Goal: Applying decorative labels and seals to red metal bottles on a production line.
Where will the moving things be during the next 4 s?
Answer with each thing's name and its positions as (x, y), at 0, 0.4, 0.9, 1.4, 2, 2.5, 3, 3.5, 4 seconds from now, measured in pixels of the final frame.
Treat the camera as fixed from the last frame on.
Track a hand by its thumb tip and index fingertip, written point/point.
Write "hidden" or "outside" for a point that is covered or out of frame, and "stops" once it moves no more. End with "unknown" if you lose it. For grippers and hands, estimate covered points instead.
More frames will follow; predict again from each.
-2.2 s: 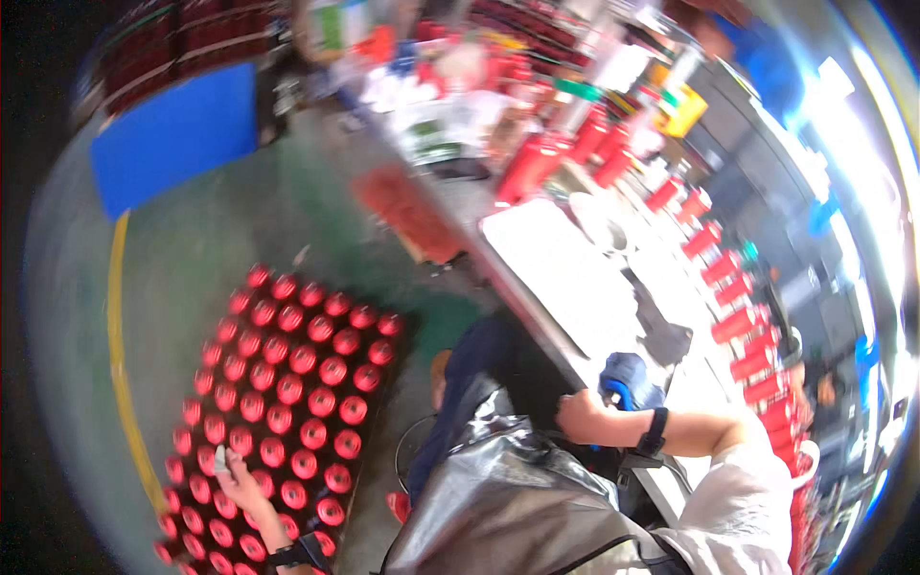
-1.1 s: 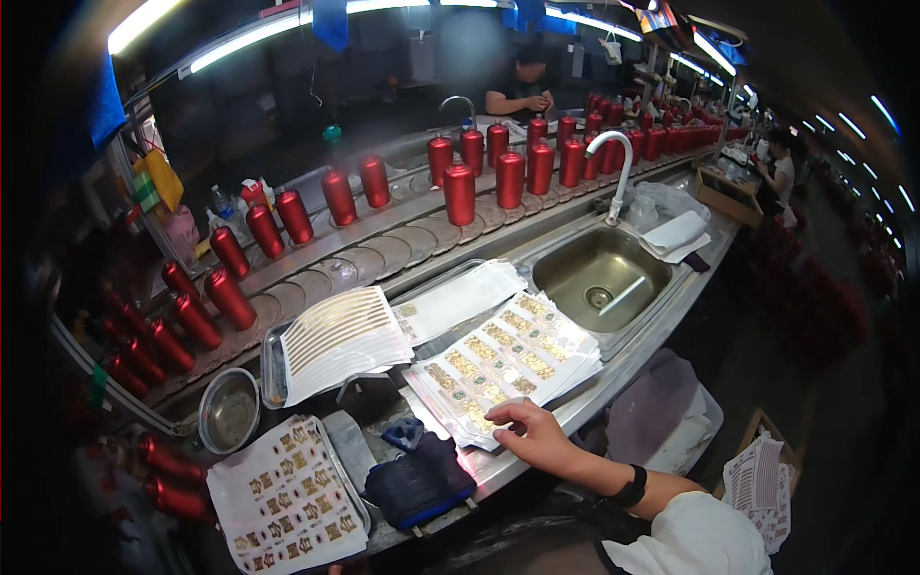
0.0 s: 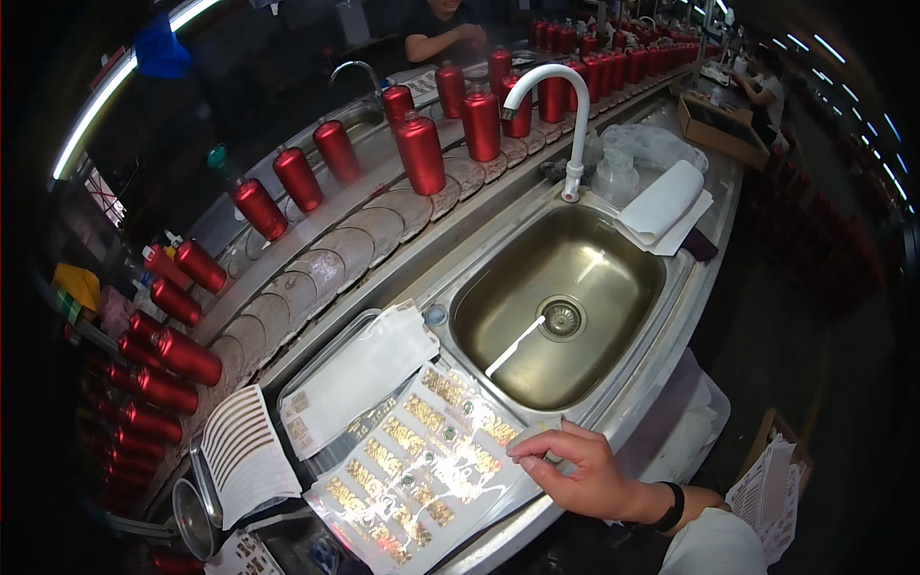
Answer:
small pale grey scraper: hidden hidden hidden (382, 533) (644, 413) (838, 478) (821, 485) hidden hidden
left hand: outside (308, 561)/(320, 555) (315, 561)/(330, 558) (408, 549)/(407, 531) (658, 443)/(638, 428) (842, 497)/(828, 488) (830, 502)/(807, 500) unknown
right hand: (525, 462)/(513, 453) (520, 428)/(508, 414) (607, 465)/(594, 449) (708, 477)/(703, 468) unknown

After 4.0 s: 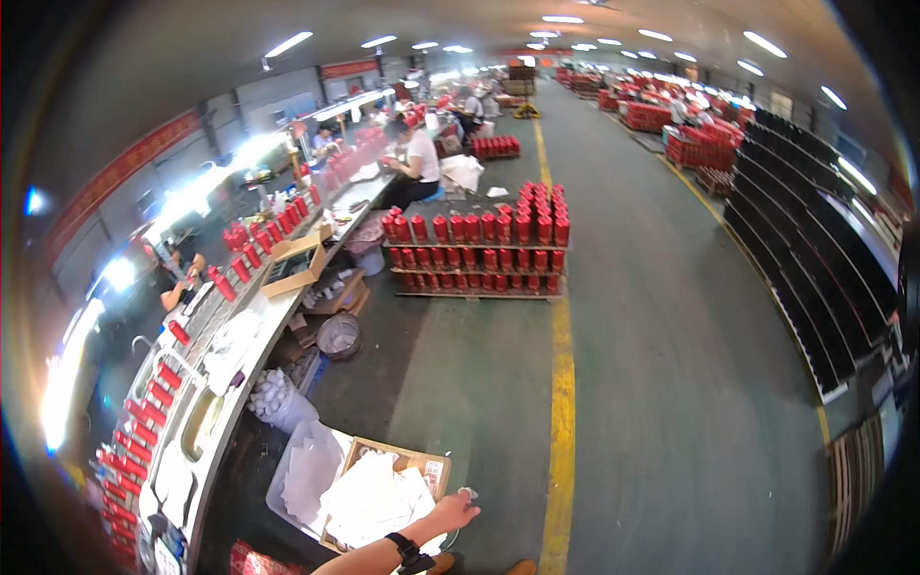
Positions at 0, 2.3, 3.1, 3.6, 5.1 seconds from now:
small pale grey scraper: (469, 493) (851, 485) (865, 473) hidden hidden
left hand: (475, 507)/(463, 500) (850, 491)/(847, 490) unknown

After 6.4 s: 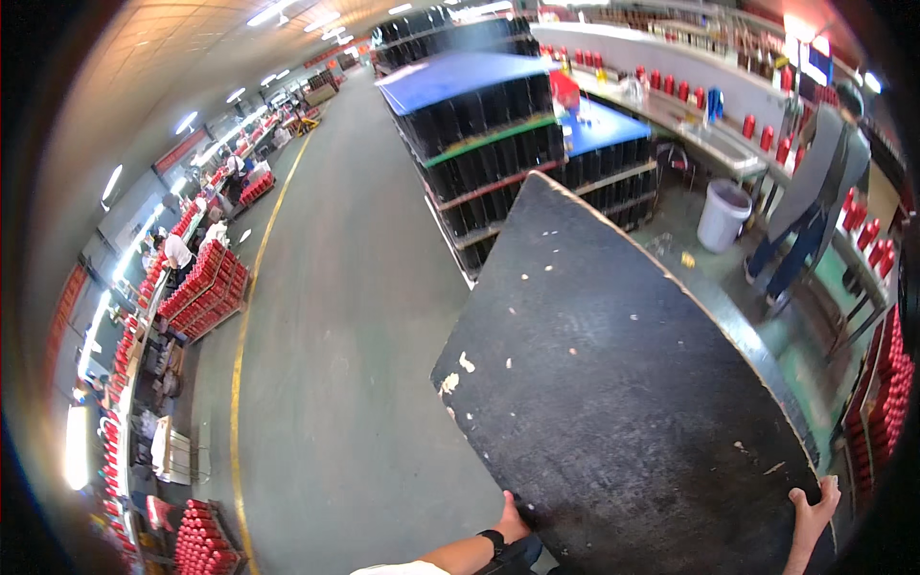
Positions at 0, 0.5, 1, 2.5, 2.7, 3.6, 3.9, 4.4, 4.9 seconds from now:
large black chipped board: (625, 395) (594, 354) (507, 336) outside outside outside outside outside outside
left hand: (508, 487)/(533, 503) (525, 489)/(554, 484) (538, 464)/(552, 439) outside outside outside outside outside outside
right hand: (801, 495)/(820, 486) (825, 357)/(838, 348) (737, 236)/(744, 223) (247, 543)/(229, 520) (224, 566)/(207, 547) (178, 556)/(174, 545) (185, 535)/(183, 525) (214, 525)/(213, 517) (245, 522)/(245, 512)

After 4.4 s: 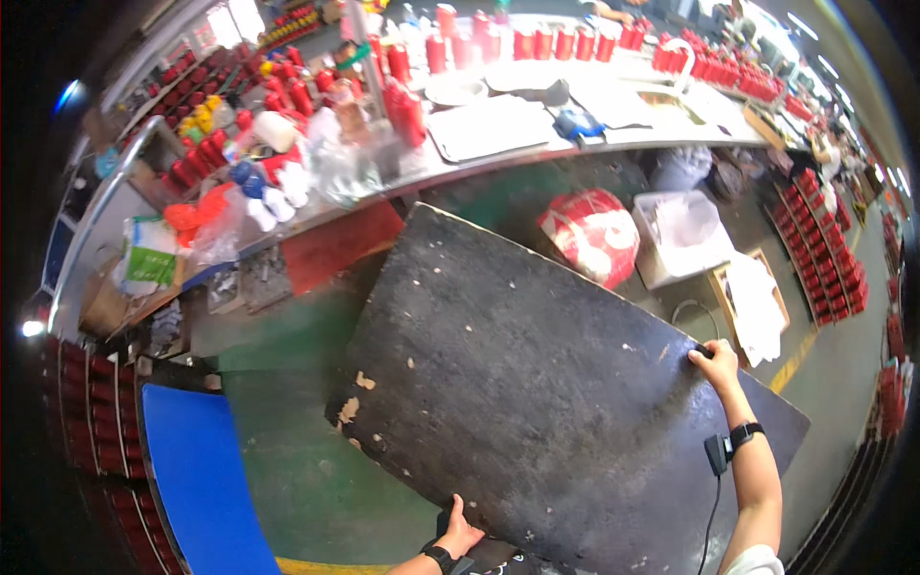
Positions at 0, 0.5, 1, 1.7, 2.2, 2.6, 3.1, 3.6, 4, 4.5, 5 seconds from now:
large black chipped board: (546, 395) (521, 408) (517, 422) (511, 425) (512, 432) (506, 438) (532, 424) (529, 417) (532, 416) (526, 418) (503, 420)
small pale grey scraper: hidden hidden hidden hidden hidden (436, 537) (394, 485) (390, 451) (384, 450) hidden hidden
left hand: (455, 492)/(482, 497) (450, 490)/(467, 500) (451, 496)/(467, 506) (450, 501)/(464, 511) (451, 504)/(459, 514) (451, 514)/(453, 523) (416, 478)/(399, 484) (400, 446)/(393, 451) (399, 439)/(389, 446) (481, 512)/(472, 516) (465, 509)/(457, 521)
right hand: (692, 356)/(704, 352) (660, 377)/(673, 373) (642, 378)/(654, 370) (634, 382)/(648, 372) (637, 383)/(652, 373) (646, 435)/(657, 407) (641, 531)/(647, 518) (676, 574)/(677, 574) (662, 550)/(664, 547) (677, 441)/(691, 414) (653, 390)/(672, 369)

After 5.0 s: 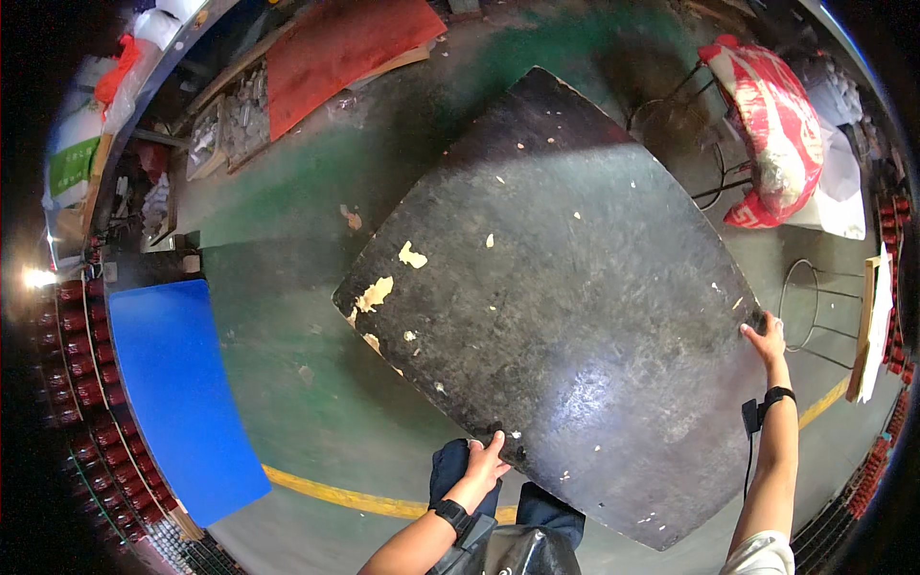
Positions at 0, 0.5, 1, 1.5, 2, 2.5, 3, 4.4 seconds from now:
large black chipped board: (561, 302) (562, 299) (565, 308) (572, 318) (645, 375) stops
small pale grey scraper: hidden hidden (472, 442) (461, 444) (374, 496) hidden hidden (799, 442)
left hand: (503, 432)/(489, 437) (499, 428)/(488, 431) (500, 430)/(487, 433) (491, 429)/(471, 434) (402, 492)/(390, 483) (439, 543)/(424, 527) outside (796, 458)/(795, 445)
right hand: (745, 333)/(769, 314) (744, 322)/(765, 306) (743, 323)/(765, 307) (743, 329)/(768, 311) (707, 539)/(715, 534) outside outside (776, 555)/(774, 553)

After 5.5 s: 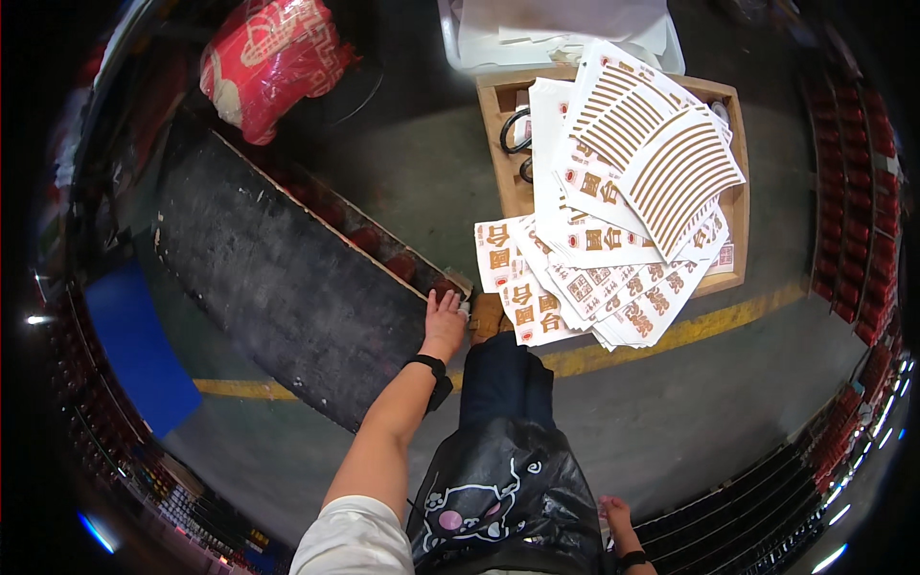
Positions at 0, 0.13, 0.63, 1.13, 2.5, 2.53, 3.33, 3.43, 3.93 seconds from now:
large black chipped board: (287, 280) (274, 272) (294, 214) stops
stool with red and white cushion: (273, 60) (273, 60) (273, 60) (273, 60) (273, 60) (273, 60) (289, 78) (298, 81) (325, 63)
small pale grey scraper: (464, 308) (463, 309) (346, 367) hidden (203, 148) (205, 146) (231, 130) (243, 128) hidden
left hand: (460, 329)/(457, 317) (465, 335)/(459, 319) (368, 383)/(353, 363) (290, 295)/(282, 291) (211, 136)/(216, 140) (211, 133)/(215, 136) (250, 112)/(237, 128) (258, 107)/(255, 125) (288, 79)/(288, 79)
right hand: (601, 499)/(599, 500) (604, 493)/(602, 494) (645, 448)/(644, 444) (644, 357)/(643, 351) (448, 13)/(466, 20) (441, 12)/(460, 20) (325, 21)/(343, 32) (341, 25)/(365, 37) (360, 15)/(385, 7)

